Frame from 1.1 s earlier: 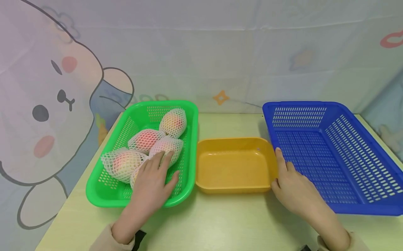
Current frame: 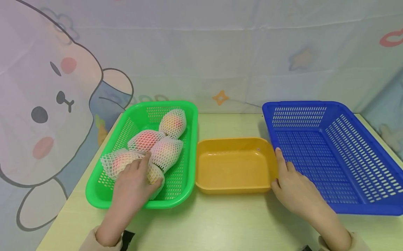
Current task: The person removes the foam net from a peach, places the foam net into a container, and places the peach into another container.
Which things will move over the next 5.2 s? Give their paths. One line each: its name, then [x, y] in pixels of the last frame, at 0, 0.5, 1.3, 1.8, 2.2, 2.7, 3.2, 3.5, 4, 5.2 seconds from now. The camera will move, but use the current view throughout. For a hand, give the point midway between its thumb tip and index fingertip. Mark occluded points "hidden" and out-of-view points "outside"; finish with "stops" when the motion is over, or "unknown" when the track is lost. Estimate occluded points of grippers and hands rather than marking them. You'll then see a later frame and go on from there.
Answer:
yellow peach: [151, 179] [151, 180] [151, 180] [153, 179] [155, 177] [154, 177] [153, 176] [153, 175] [151, 174] [169, 168]
white foam net: [154, 179] [153, 179] [154, 178] [155, 178] [157, 177] [157, 176] [157, 175] [157, 174] [155, 173] [174, 167]
left hand: [157, 163] [156, 172] [158, 173] [159, 174] [159, 174] [158, 171] [156, 168] [155, 167] [154, 166] [173, 160]

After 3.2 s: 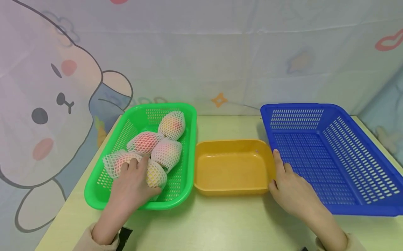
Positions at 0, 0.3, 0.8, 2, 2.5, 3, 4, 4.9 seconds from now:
yellow peach: [154, 177] [154, 177] [152, 175] [171, 169] [181, 165] [188, 165] [200, 174] [213, 185]
white foam net: [156, 176] [156, 176] [154, 174] [174, 168] [182, 163] [189, 163] [202, 171] [215, 182]
left hand: [155, 169] [154, 168] [153, 167] [172, 161] [180, 158] [188, 163] [198, 169] [209, 181]
right hand: [267, 161] [267, 161] [267, 161] [267, 161] [267, 161] [266, 162] [262, 161] [254, 164]

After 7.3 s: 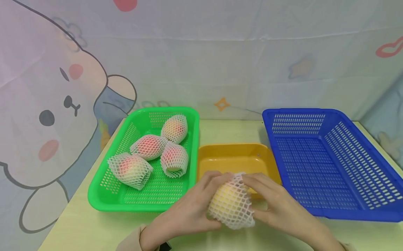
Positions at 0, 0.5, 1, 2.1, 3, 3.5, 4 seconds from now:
yellow peach: [229, 202] [229, 200] [230, 200] [236, 194] [238, 192] [239, 192] [242, 191]
white foam net: [232, 202] [232, 203] [233, 204] [235, 198] [236, 197] [236, 196] [236, 193]
left hand: [224, 195] [224, 194] [225, 195] [218, 188] [214, 190] [213, 186] [211, 182]
right hand: [239, 191] [232, 199] [231, 201] [236, 197] [240, 194] [244, 193] [246, 191]

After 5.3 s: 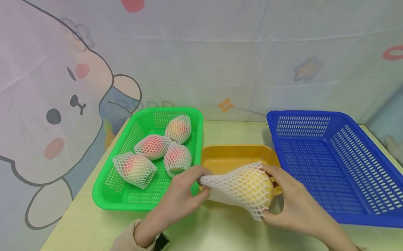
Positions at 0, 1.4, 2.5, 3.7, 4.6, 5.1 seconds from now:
yellow peach: [254, 188] [269, 177] [283, 165] [309, 152] [308, 142] [307, 139]
white foam net: [240, 188] [234, 180] [232, 165] [226, 158] [220, 160] [219, 163]
left hand: [208, 180] [202, 176] [203, 171] [213, 167] [217, 168] [217, 169]
right hand: [256, 185] [265, 175] [277, 165] [305, 153] [301, 144] [300, 141]

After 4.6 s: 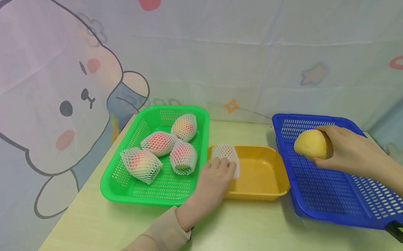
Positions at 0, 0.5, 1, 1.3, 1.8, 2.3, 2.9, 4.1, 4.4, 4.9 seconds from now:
yellow peach: [313, 145] [312, 142] [310, 142] [307, 141] [305, 146] [302, 148] [301, 154] stops
white foam net: [225, 159] [224, 161] [222, 166] [223, 167] [223, 169] stops
left hand: [222, 166] [222, 168] [219, 172] [219, 175] [223, 182] [229, 188] [228, 191] [231, 187] [232, 186] [234, 184]
right hand: [305, 146] [304, 144] [302, 144] [299, 143] [298, 147] [295, 150] [293, 156] [295, 156] stops

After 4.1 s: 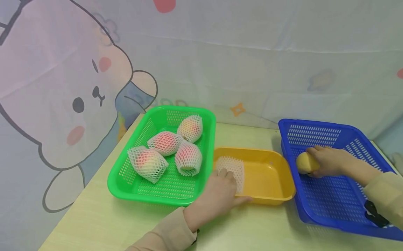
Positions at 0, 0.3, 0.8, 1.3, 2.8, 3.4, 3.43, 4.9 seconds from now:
left hand: [235, 190] [237, 188] [238, 187] [240, 186] [234, 176] [226, 168] [225, 168] [207, 156]
right hand: [300, 162] [300, 161] [301, 159] [303, 158] [304, 165] [304, 168] [304, 169] [302, 176]

